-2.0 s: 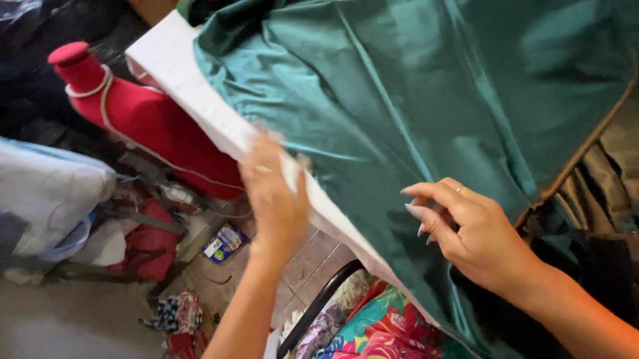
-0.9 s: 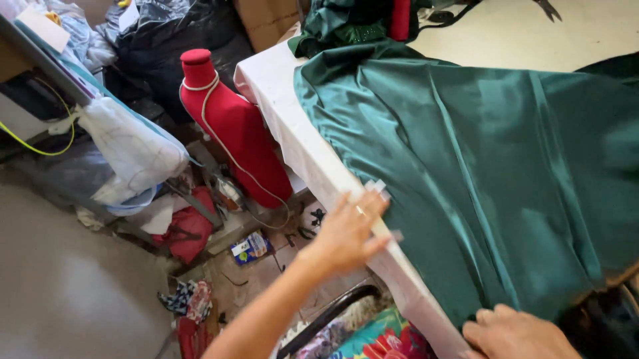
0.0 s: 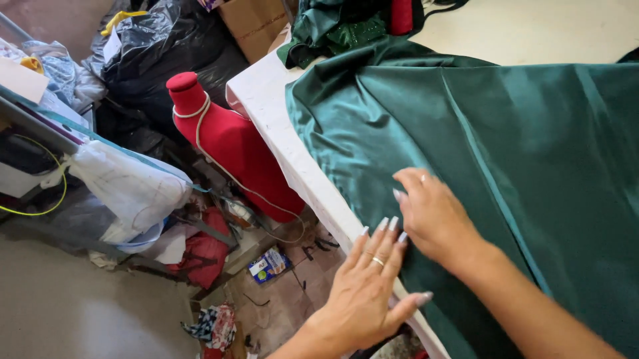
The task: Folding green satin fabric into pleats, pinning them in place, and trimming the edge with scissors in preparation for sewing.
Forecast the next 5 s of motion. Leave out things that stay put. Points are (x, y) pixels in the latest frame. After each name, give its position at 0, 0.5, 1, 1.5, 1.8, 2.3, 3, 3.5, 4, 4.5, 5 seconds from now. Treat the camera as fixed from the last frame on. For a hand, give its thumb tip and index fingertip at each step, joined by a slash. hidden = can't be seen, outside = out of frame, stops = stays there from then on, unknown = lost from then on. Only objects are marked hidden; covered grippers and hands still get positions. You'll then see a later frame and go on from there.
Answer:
green satin fabric garment: (494, 194) (485, 179) (483, 177) stops
left hand: (426, 294)/(403, 235) (303, 142)/(279, 129) (356, 187)/(336, 156) (309, 134)/(298, 120) (291, 130)/(279, 117) (331, 157)/(317, 134) (333, 172)/(323, 156) (335, 181)/(318, 171) (334, 183)/(324, 167) (335, 185)/(319, 182) (321, 175)/(325, 167)
right hand: (400, 194)/(398, 179) (373, 243)/(394, 190) (369, 252)/(394, 188) (368, 260)/(378, 195) (362, 268)/(363, 211) stops

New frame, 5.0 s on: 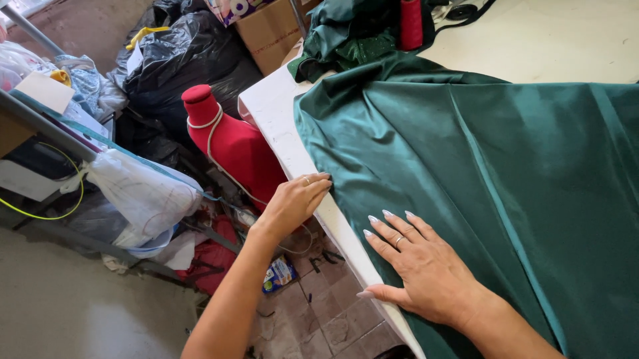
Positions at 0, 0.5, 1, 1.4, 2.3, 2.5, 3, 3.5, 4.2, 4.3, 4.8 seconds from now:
left hand: (326, 191)/(331, 183) (327, 190)/(331, 188) (322, 191)/(324, 188) (327, 190)/(329, 185) (326, 191)/(329, 189) (324, 194)/(327, 190) (329, 191)/(331, 186) (328, 191)/(331, 188) (322, 195)/(325, 190) (320, 195)/(323, 190) (316, 186)/(310, 182)

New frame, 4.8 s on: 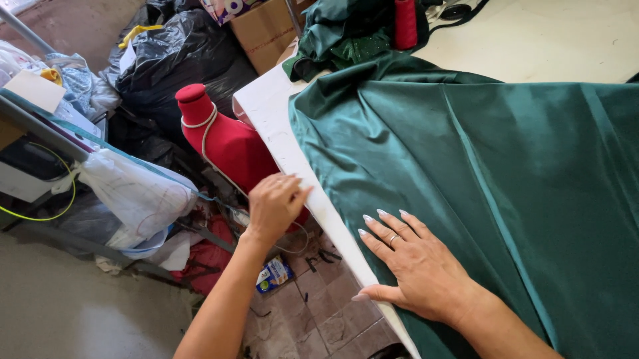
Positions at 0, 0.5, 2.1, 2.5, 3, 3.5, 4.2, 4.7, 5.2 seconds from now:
green satin fabric garment: (485, 203) (481, 202) hidden hidden (484, 214) (476, 215) (472, 205) (479, 206) (479, 205)
left hand: (309, 186)/(303, 181) (287, 166)/(265, 157) (278, 150)/(258, 138) (310, 167)/(296, 149) (339, 199)/(324, 169) (302, 173)/(298, 154) (305, 171)/(300, 156) (317, 193)/(318, 190) (318, 193)/(319, 191)
right hand: (358, 297)/(361, 233) (382, 282)/(387, 268) unknown

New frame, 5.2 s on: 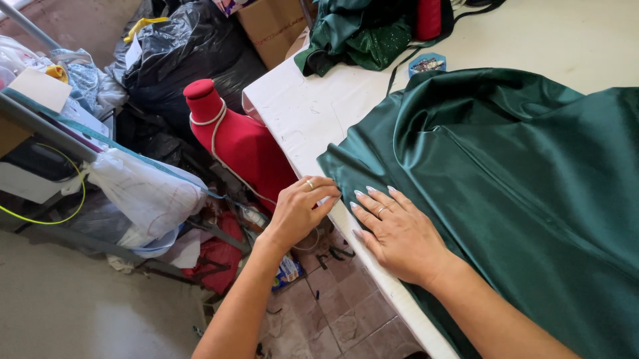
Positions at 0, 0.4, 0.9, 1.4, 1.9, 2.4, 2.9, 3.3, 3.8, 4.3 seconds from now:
green satin fabric garment: (519, 212) (520, 212) (516, 211) (516, 209) (518, 208) (522, 213) (564, 224) (596, 247) (629, 288) (633, 296)
left hand: (337, 197)/(338, 195) (333, 199)/(333, 199) (285, 189)/(280, 160) (304, 156)/(283, 141) (306, 164)/(295, 153) (328, 175)/(293, 135) (330, 159)/(317, 144) (335, 152)/(324, 149) (334, 132)/(346, 139) (377, 146)/(385, 151)
right hand: (357, 234)/(352, 208) (357, 234)/(352, 208) (356, 234)/(351, 209) (356, 235)/(351, 209) (356, 235)/(351, 210) (354, 237)/(350, 211) (413, 209)/(406, 193) outside/(480, 257) outside outside

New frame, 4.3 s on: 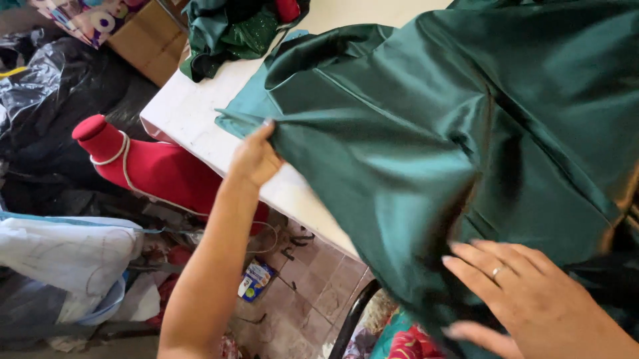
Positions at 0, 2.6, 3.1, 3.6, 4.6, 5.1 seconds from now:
green satin fabric garment: (459, 155) (416, 112) (412, 135) (407, 142) (418, 137) (413, 144)
left hand: (270, 119)/(281, 122) (215, 118)/(209, 144) (195, 138)/(192, 149) unknown
right hand: (454, 330)/(454, 262) (593, 324)/(585, 264) outside/(627, 320) outside outside/(616, 256) outside/(608, 264)

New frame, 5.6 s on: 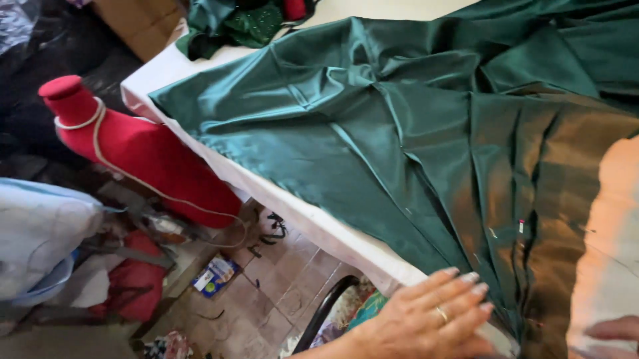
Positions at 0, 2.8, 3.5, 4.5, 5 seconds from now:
green satin fabric garment: (419, 155) (409, 151) (400, 154) (387, 138) (388, 140)
blue-handled thread snips: hidden hidden (521, 261) (359, 213) (374, 211)
left hand: (485, 343)/(487, 307) (330, 222)/(330, 219) (323, 217)/(324, 216) (318, 215)/(319, 214) (239, 294)/(230, 296)

